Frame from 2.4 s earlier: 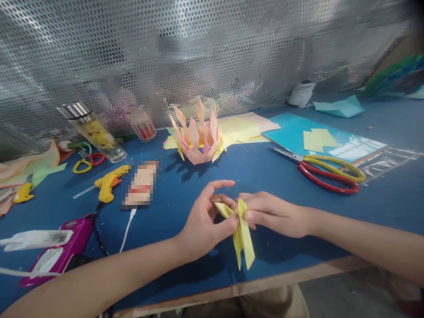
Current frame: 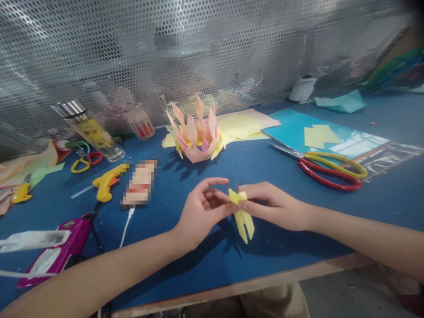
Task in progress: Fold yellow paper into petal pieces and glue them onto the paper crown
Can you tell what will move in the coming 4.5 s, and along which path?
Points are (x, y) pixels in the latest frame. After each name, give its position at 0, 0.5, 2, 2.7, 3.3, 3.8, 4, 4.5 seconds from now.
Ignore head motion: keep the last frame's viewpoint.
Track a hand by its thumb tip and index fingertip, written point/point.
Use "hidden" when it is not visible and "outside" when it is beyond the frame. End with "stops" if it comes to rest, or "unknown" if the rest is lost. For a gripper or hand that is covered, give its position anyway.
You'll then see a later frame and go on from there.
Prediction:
folded yellow paper petal: (242, 213) (231, 194) (233, 199) (234, 193) (237, 189) (238, 195) (239, 194) (230, 190)
left hand: (243, 208)/(229, 185) (234, 196)/(226, 183) (235, 200)/(228, 175) (237, 195)/(242, 197) (233, 192)/(244, 186) (236, 196)/(249, 194) (236, 196)/(250, 199) (231, 188)/(237, 188)
right hand: (238, 205)/(249, 216) (234, 204)/(242, 204) (239, 186)/(243, 183) (245, 183)/(254, 179) (241, 186)/(244, 186) (245, 187)/(249, 192) (245, 190)/(250, 197) (241, 198)/(231, 195)

